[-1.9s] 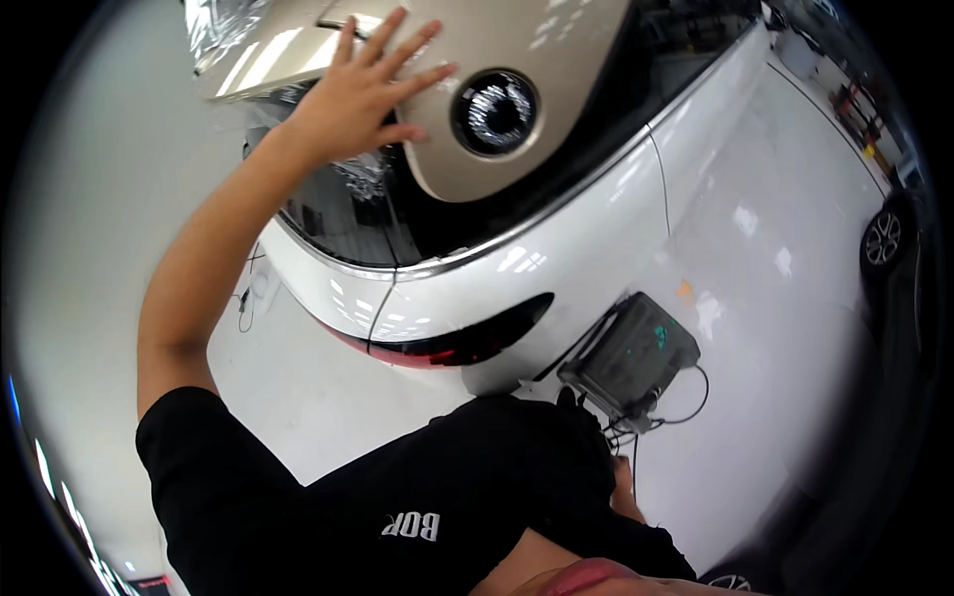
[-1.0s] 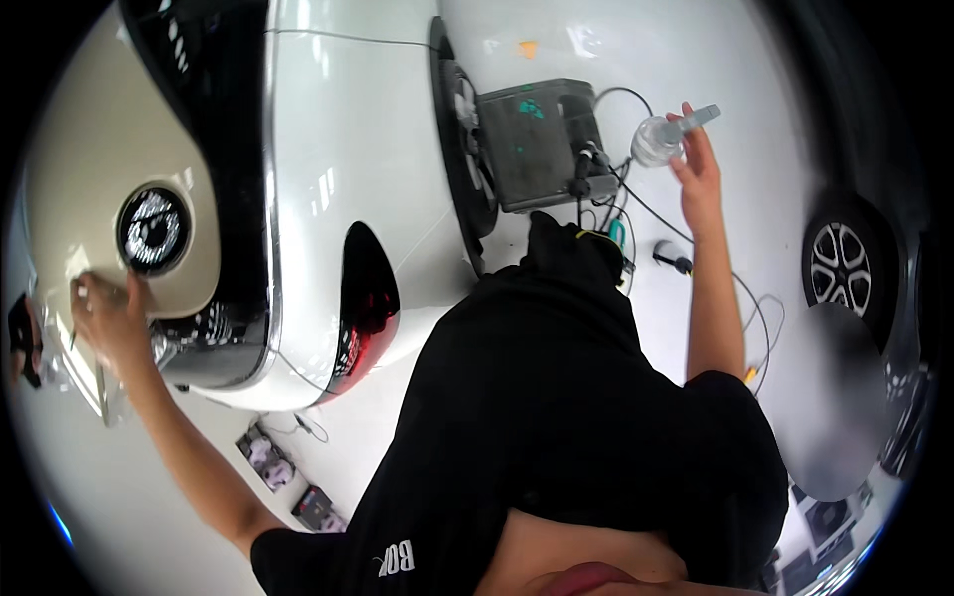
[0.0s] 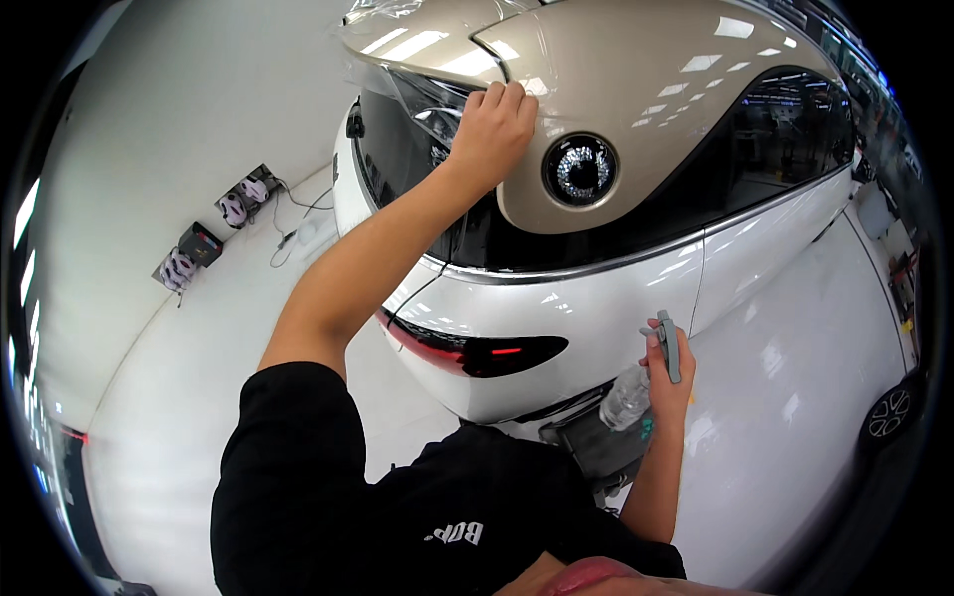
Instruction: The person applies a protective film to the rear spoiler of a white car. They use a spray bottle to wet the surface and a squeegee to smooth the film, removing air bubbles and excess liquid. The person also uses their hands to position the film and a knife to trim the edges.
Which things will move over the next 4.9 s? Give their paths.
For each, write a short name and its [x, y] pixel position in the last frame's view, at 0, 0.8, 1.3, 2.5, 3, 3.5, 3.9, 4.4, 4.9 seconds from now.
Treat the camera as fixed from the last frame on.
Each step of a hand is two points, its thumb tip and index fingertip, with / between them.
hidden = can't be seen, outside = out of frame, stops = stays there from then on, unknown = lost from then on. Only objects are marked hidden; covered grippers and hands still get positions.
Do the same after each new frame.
clear spray bottle with grey trigger: [634, 387] [546, 260] [548, 237] [594, 322] hidden hidden hidden hidden hidden
clear protective film sheet: [417, 63] [392, 42] [400, 31] [452, 73] [483, 76] [440, 82] [434, 63] [413, 56] [430, 55]
left hand: [523, 116]/[526, 105] [523, 59]/[515, 55] [519, 52]/[514, 38] [547, 127]/[546, 120] [482, 135]/[459, 103] [471, 136]/[411, 131] [460, 136]/[442, 118] [442, 135]/[445, 130] [474, 159]/[463, 154]
right hand: [654, 335]/[655, 321] [568, 141]/[555, 141] [563, 110]/[550, 125] [609, 256]/[603, 251] [566, 517]/[568, 510] [628, 409]/[635, 399] [569, 89]/[563, 63] [573, 50]/[576, 52] [586, 76]/[593, 74]

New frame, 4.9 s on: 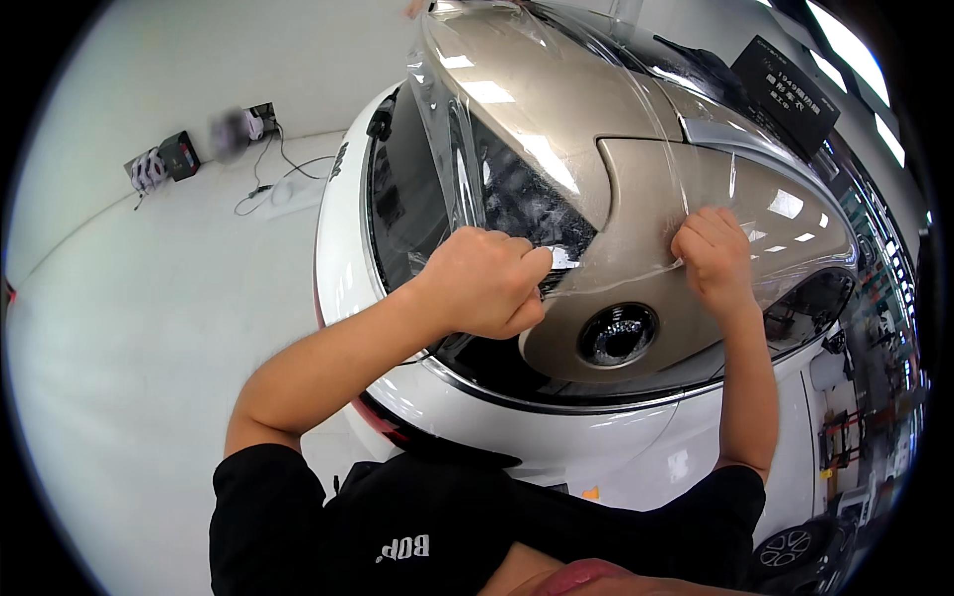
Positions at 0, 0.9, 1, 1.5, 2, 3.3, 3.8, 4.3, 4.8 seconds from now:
clear protective film sheet: [529, 127] [546, 160] [541, 158] [530, 143] [530, 136] [544, 128] [547, 144] [548, 149] [544, 141]
left hand: [521, 288]/[513, 279] [513, 308]/[509, 296] [511, 307]/[507, 295] [513, 301]/[512, 287] [528, 285]/[593, 254] [573, 303]/[614, 267] [571, 256]/[595, 248] [563, 266]/[609, 250] [576, 272]/[643, 261]
right hand: [680, 248]/[689, 252] [676, 282]/[682, 278] [675, 282]/[681, 277] [678, 287]/[685, 283] [686, 290]/[685, 284] [655, 273]/[674, 283] [653, 251]/[673, 271] [655, 265]/[676, 280] [660, 276]/[680, 290]

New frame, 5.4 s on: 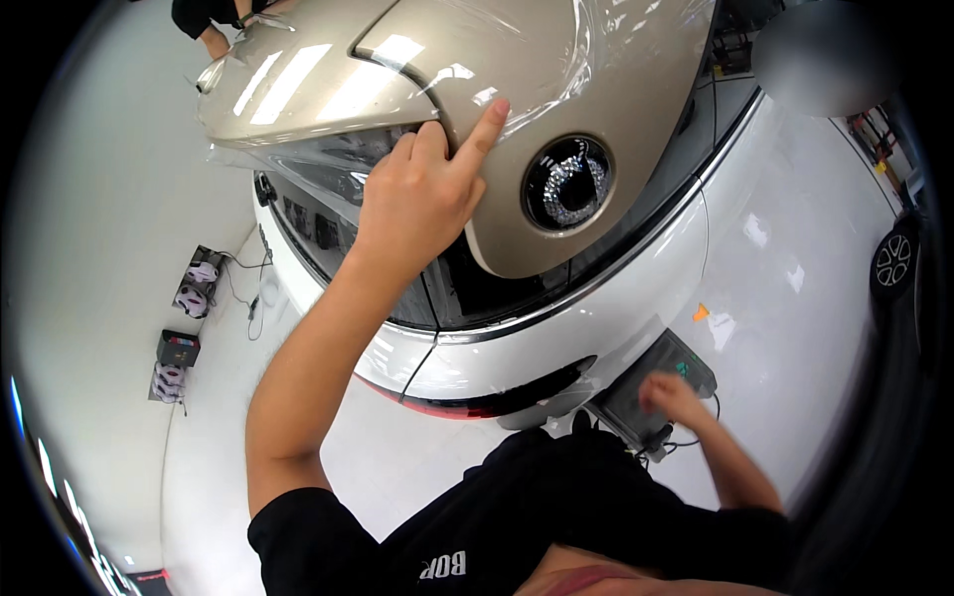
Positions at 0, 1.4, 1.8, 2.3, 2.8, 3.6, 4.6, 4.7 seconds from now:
clear spray bottle with grey trigger: hidden hidden [628, 476] hidden hidden hidden [684, 389] [677, 386]
clear protective film sheet: [328, 97] [327, 92] [336, 76] [301, 39] [295, 98] [421, 82] [320, 90] [332, 74]
left hand: [454, 165]/[509, 102] [377, 128]/[411, 81] [377, 120]/[406, 76] [353, 109]/[372, 62] [440, 159]/[477, 96] [443, 157]/[487, 98] [399, 114]/[423, 70] [395, 110]/[419, 65]
right hand: [645, 391]/[645, 400] [606, 495]/[608, 486] [611, 503]/[611, 499] [592, 493]/[594, 488] [622, 455]/[623, 452] [628, 495]/[628, 488] [690, 365]/[699, 356] [683, 360]/[692, 352]

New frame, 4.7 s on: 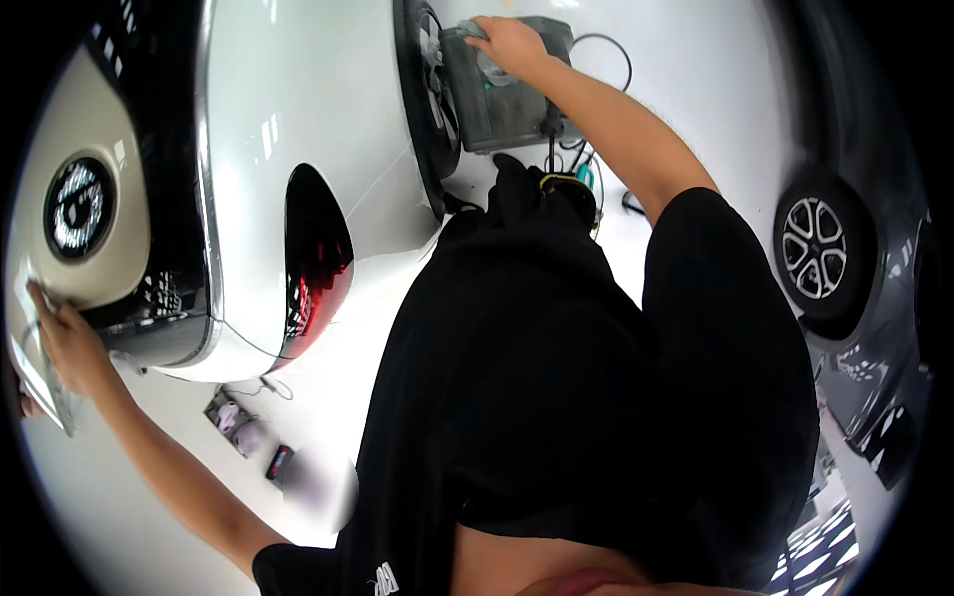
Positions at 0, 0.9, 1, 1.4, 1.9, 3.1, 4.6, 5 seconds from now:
clear protective film sheet: [37, 372] [65, 403] [74, 383] [76, 319] [64, 357] [61, 341] [57, 396] [57, 396]
dark green squeegee: hidden hidden hidden hidden hidden [49, 378] [140, 424] [135, 411]
left hand: [57, 317]/[35, 297] [88, 285]/[49, 274] [87, 300]/[46, 299] [95, 296]/[52, 292] [105, 296]/[59, 300] [145, 346]/[107, 363] [179, 410]/[174, 404] [96, 409]/[91, 390]
right hand: [461, 38]/[466, 23] [566, 183]/[568, 187] [564, 173]/[568, 178] [577, 160]/[580, 161] [567, 183]/[570, 179] [34, 353]/[41, 379] [127, 437]/[127, 419] [109, 404]/[118, 399]

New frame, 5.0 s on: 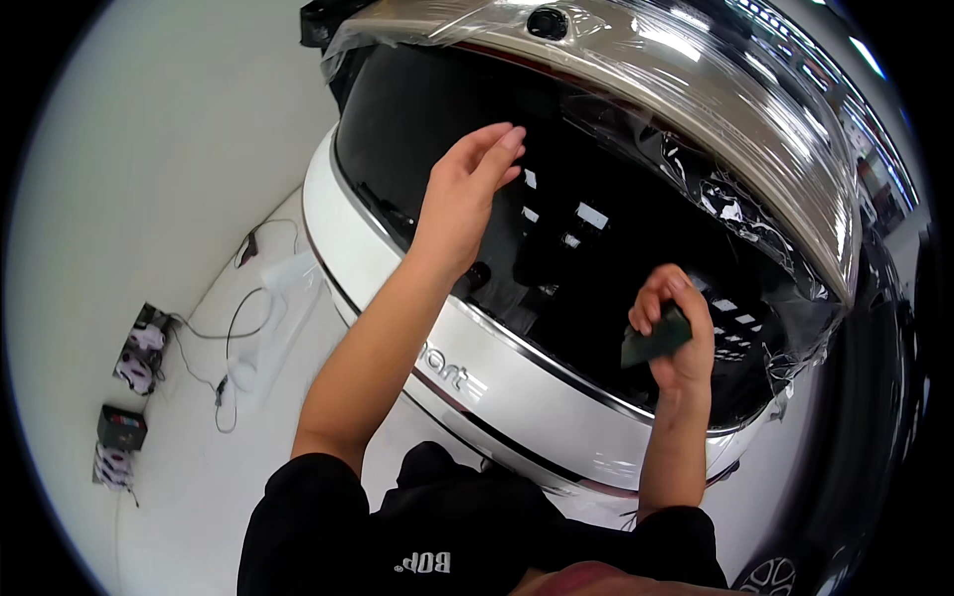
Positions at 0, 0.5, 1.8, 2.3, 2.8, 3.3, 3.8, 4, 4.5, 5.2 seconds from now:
clear protective film sheet: [634, 74] [562, 58] [570, 68] [568, 69] [565, 76] [574, 84] [577, 82] [579, 81] [582, 76] [591, 60]
dark green squeegee: [654, 337] [604, 214] [564, 197] [561, 196] [554, 180] [564, 188] [564, 195] [564, 195] [415, 307] [610, 384]
left hand: [512, 139]/[515, 133] [605, 86]/[603, 141] [577, 91]/[601, 111] [565, 73]/[589, 94] [557, 78]/[575, 110] [565, 83]/[581, 107] [564, 80]/[581, 102] [565, 80]/[581, 101] [461, 133]/[481, 142] [622, 87]/[618, 116]
right hand: [683, 271]/[656, 283] [690, 157]/[642, 166] [629, 138]/[590, 178] [625, 140]/[588, 180] [611, 146]/[579, 175] [620, 139]/[592, 168] [620, 140]/[589, 176] [622, 137]/[589, 169] [464, 256]/[420, 269] [624, 381]/[629, 365]

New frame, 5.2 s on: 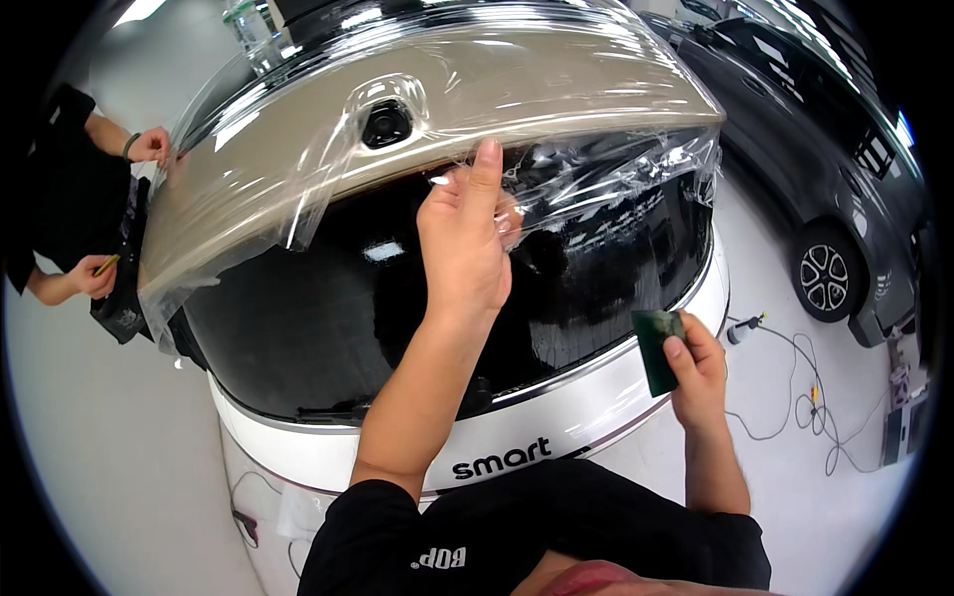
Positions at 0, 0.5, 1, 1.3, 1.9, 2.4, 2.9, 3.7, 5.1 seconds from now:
clear protective film sheet: [417, 134] [400, 155] [402, 159] [407, 163] [414, 158] [409, 166] [412, 150] [416, 96] [362, 144]
dark green squeegee: [657, 350] [699, 179] [479, 88] [499, 133] [514, 115] [485, 46] [732, 355] hidden hidden
left hand: [491, 144]/[500, 172] [464, 157]/[461, 212] [454, 168]/[465, 219] [434, 164]/[459, 207] [457, 172]/[447, 232] [448, 176]/[453, 227] [439, 167]/[461, 206] [376, 141]/[414, 160] [298, 272]/[321, 247]
right hand: [665, 340]/[653, 326] [699, 186]/[694, 141] [506, 89]/[466, 75] [550, 133]/[492, 112] [556, 104]/[500, 106] [532, 53]/[486, 35] [729, 361]/[720, 348] [594, 531]/[597, 531] [776, 262]/[770, 257]

